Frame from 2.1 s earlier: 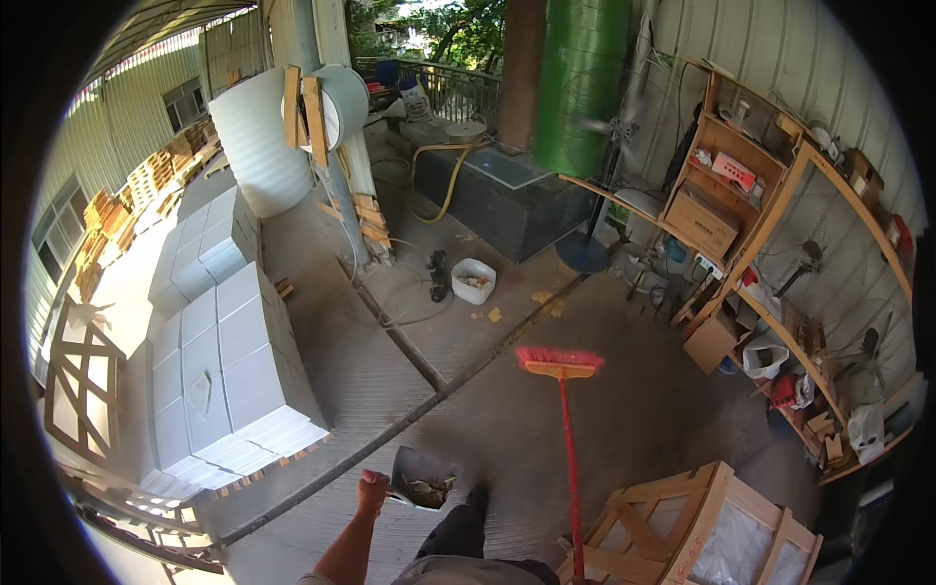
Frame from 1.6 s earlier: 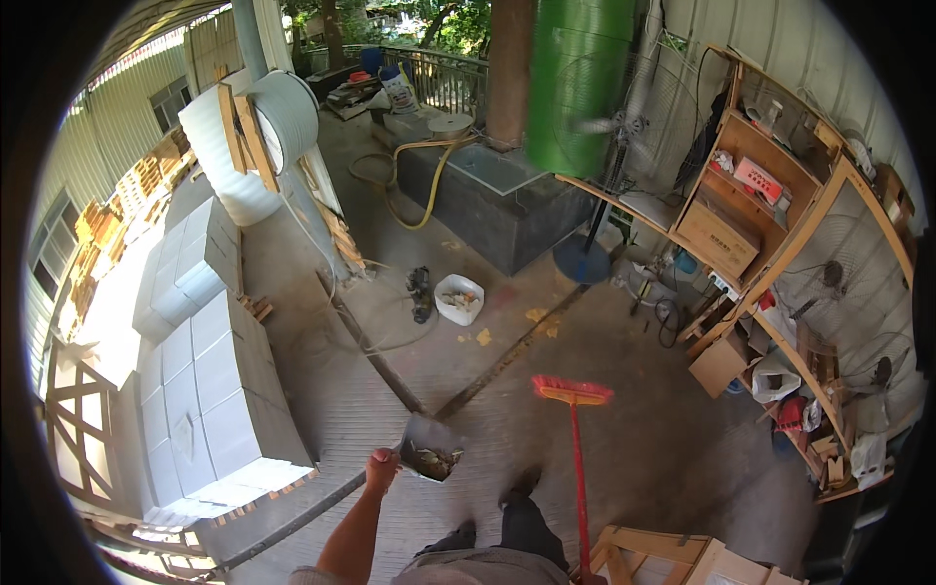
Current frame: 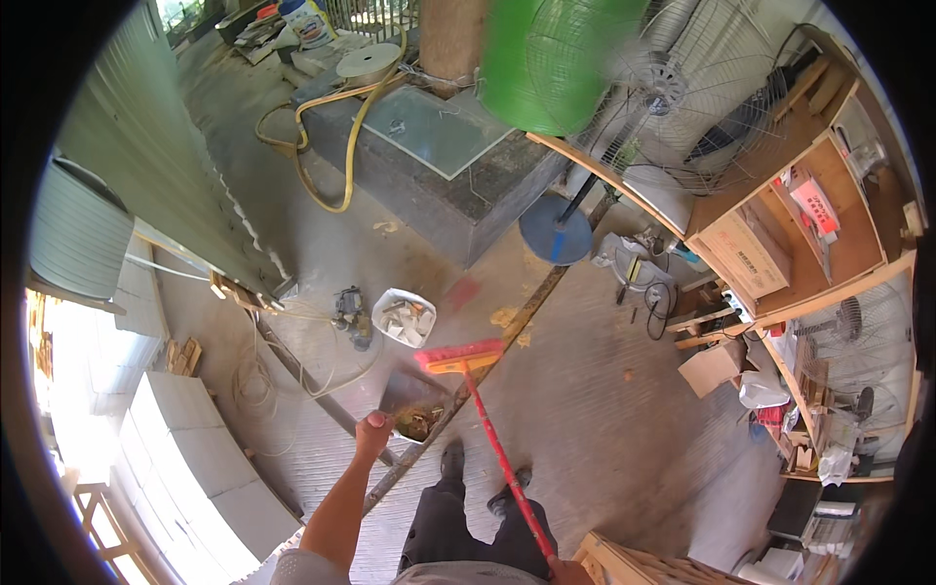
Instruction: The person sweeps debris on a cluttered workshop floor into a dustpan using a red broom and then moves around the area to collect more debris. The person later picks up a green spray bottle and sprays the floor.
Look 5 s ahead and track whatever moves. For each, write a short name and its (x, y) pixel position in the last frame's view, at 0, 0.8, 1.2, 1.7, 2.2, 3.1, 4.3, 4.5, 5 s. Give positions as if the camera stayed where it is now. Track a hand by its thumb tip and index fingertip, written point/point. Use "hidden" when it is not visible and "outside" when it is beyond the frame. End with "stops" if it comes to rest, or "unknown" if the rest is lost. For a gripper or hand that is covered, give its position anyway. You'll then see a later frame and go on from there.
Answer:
red broom: (478, 405) (563, 346) (547, 386) (601, 369) (571, 355) (558, 339) (601, 355) (653, 378) (611, 384)
gray long-handled dustpan: (414, 408) (508, 344) (506, 335) (511, 363) (522, 353) (514, 314) (585, 321) (599, 315) (591, 333)
left hand: (391, 419)/(391, 421) (491, 339)/(487, 345) (491, 343)/(486, 348) (497, 379)/(495, 381) (496, 362)/(493, 365) (487, 301)/(484, 306) (583, 322)/(579, 322) (580, 324)/(578, 323) (580, 342)/(575, 340)
right hand: (550, 560)/(548, 578) (595, 454)/(597, 481) (626, 508)/(626, 523) (623, 484)/(620, 505) (626, 491)/(627, 510) (612, 457)/(613, 482) (610, 477)/(592, 501) (623, 481)/(606, 500) (590, 486)/(576, 507)

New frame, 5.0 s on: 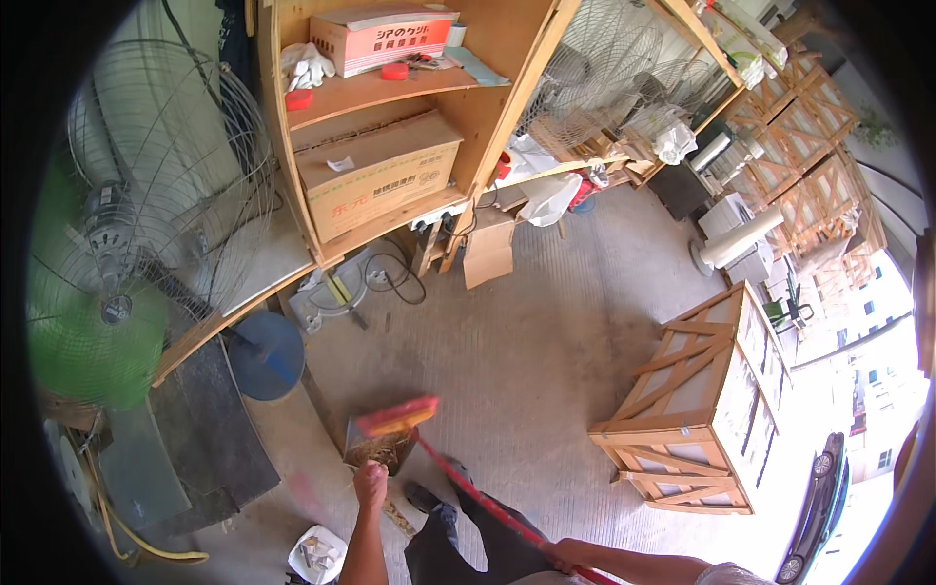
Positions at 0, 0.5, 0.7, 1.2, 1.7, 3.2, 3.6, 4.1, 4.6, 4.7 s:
red broom: (442, 464) (561, 374) (582, 327) (549, 302) (460, 453) (627, 344) (674, 305) (703, 267) (713, 237) (709, 229)
gray long-handled dustpan: (377, 446) (400, 438) (393, 429) (404, 420) (398, 436) (485, 389) (533, 342) (613, 273) (664, 227) (663, 223)
left hand: (383, 467)/(379, 469) (364, 468)/(364, 466) (364, 471)/(363, 469) (364, 468)/(361, 466) (368, 462)/(366, 460) (431, 388)/(428, 380) (509, 322)/(498, 316) (593, 240)/(585, 232) (651, 211)/(646, 209) (652, 207)/(647, 205)
right hand: (538, 542)/(551, 562) (582, 467)/(582, 485) (584, 386)/(582, 402) (560, 370)/(563, 383) (544, 541)/(562, 562) (638, 462)/(635, 487) (669, 389)/(664, 407) (704, 329)/(699, 340) (722, 282)/(722, 293) (721, 272)/(721, 282)

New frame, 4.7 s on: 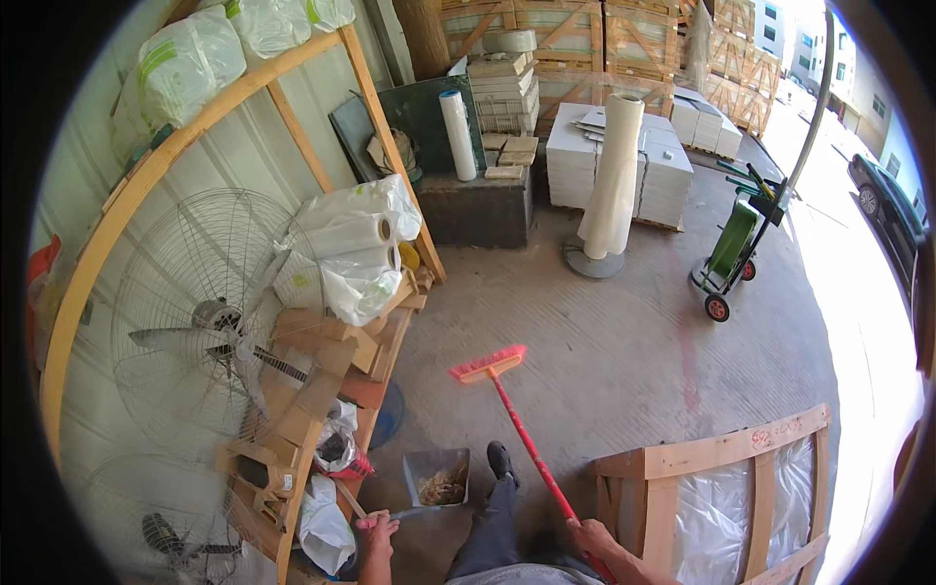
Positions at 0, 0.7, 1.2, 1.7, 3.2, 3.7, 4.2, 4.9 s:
red broom: (512, 414) (463, 280) (466, 288) (462, 319) (500, 287) (479, 203) (436, 200) (440, 201)
gray long-handled dustpan: (437, 478) (456, 372) (452, 354) (450, 353) (453, 341) (465, 307) (468, 302) (469, 276)
left hand: (387, 514)/(382, 513) (409, 409)/(408, 411) (417, 390)/(415, 393) (414, 381)/(412, 386) (414, 364)/(412, 368) (428, 330)/(425, 334) (436, 332)/(434, 333) (450, 293)/(450, 295)
right hand: (571, 520)/(579, 543) (482, 338)/(487, 358) (510, 338)/(520, 356) (538, 367)/(551, 379) (585, 336)/(600, 351) (528, 239)/(532, 247) (470, 216)/(477, 221) (505, 214)/(515, 224)

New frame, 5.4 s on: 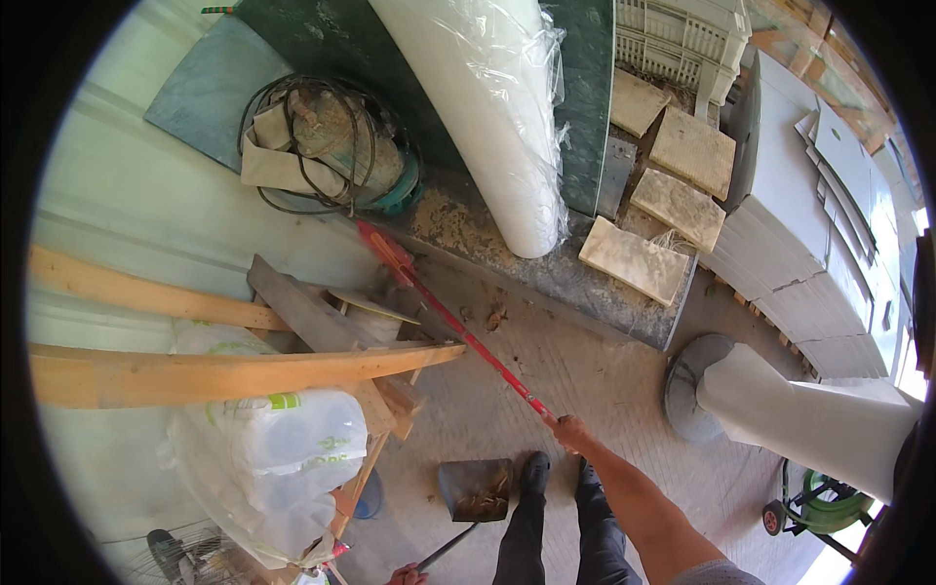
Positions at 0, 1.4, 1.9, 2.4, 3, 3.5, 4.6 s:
red broom: (443, 313) (464, 352) (431, 308) (426, 313) (486, 360) (448, 323) (515, 384)
gray long-handled dustpan: (475, 490) (462, 500) (472, 486) (466, 488) (461, 487) (464, 491) (461, 504)
right hand: (544, 418)/(560, 440) (622, 527)/(631, 531) (571, 383)/(587, 386) (555, 394)/(574, 400) (643, 516)/(652, 519) (581, 417)/(603, 422) (640, 529)/(651, 552)

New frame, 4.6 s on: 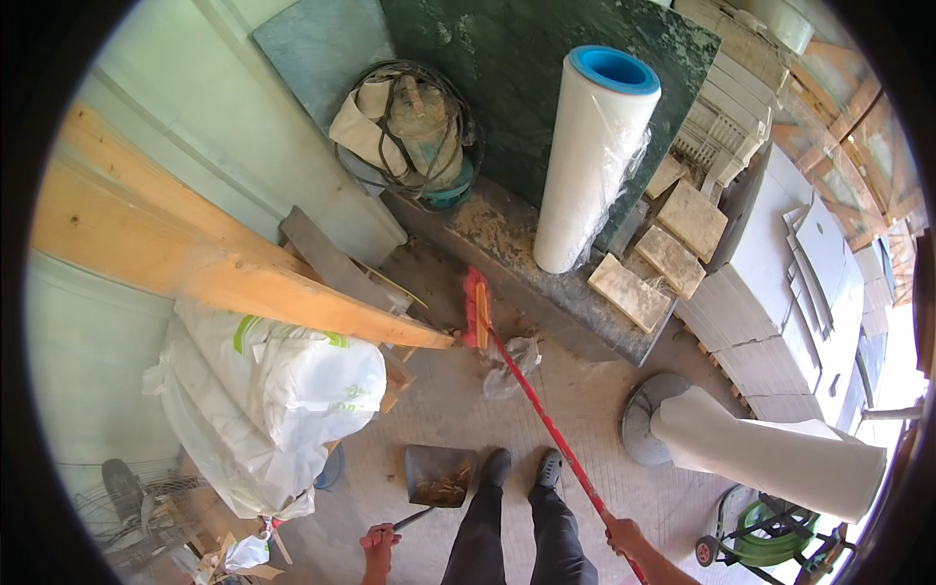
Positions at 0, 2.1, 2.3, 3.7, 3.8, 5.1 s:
red broom: (516, 373) (485, 445) (515, 408) (474, 501) (474, 499) (487, 339)
gray long-handled dustpan: (439, 475) (450, 441) (453, 433) (457, 432) (459, 429) (474, 458)
crumpled clear plastic bag: (512, 366) (464, 437) (477, 433) (450, 453) (450, 453) (466, 459)
left hand: (390, 530)/(390, 527) (417, 466)/(416, 465) (417, 467)/(417, 468) (428, 472)/(426, 469) (427, 472)/(426, 469) (447, 518)/(446, 516)
right hand: (603, 513)/(610, 537) outside (589, 579)/outside outside outside (563, 424)/(576, 440)

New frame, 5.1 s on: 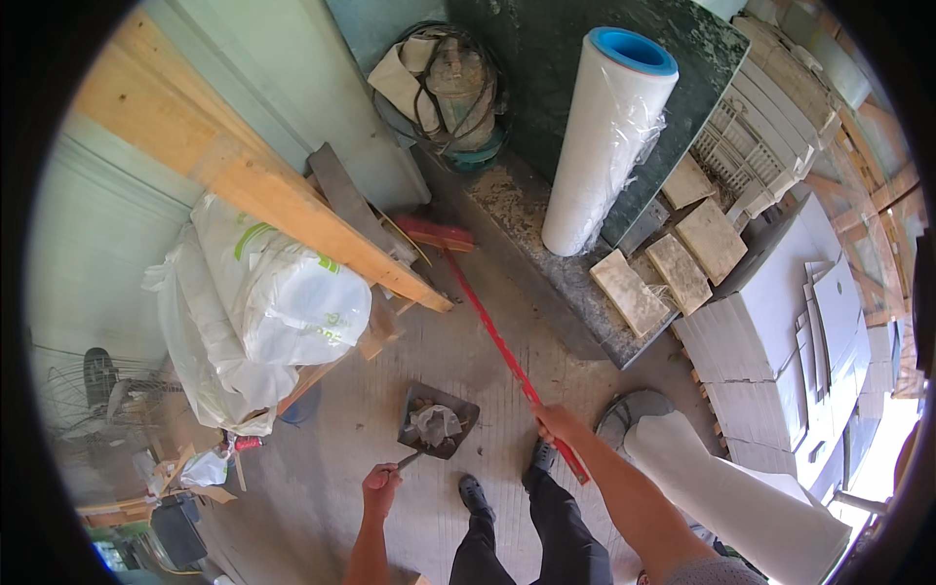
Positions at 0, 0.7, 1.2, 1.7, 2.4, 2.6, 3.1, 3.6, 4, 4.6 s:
red broom: (475, 303) (468, 327) (491, 385) (491, 406) (491, 436) (455, 499) (488, 461) (438, 479) (406, 502) (416, 515)
gray long-handled dustpan: (437, 420) (443, 438) (440, 441) (435, 443) (422, 458) (420, 464) (396, 478) (374, 496) (380, 518) (385, 541)
crumpled clear plastic bag: (434, 424) (442, 443) (439, 443) (432, 447) (423, 464) (415, 467) (396, 476) (374, 492) (380, 516) (381, 537)
left hand: (395, 473)/(395, 471) (411, 485)/(412, 482) (422, 488)/(421, 485) (422, 485)/(423, 482) (412, 485)/(411, 482) (415, 483)/(413, 480) (390, 502)/(390, 499) (376, 522)/(375, 520) (380, 548)/(380, 545) (388, 566)/(390, 565)
right hand: (531, 406)/(540, 427) (538, 447)/(545, 469) (548, 510)/(551, 531) (542, 531)/(550, 548) (546, 569)/(560, 584) outside outside outside outside/(597, 581) (551, 581)/(575, 573)

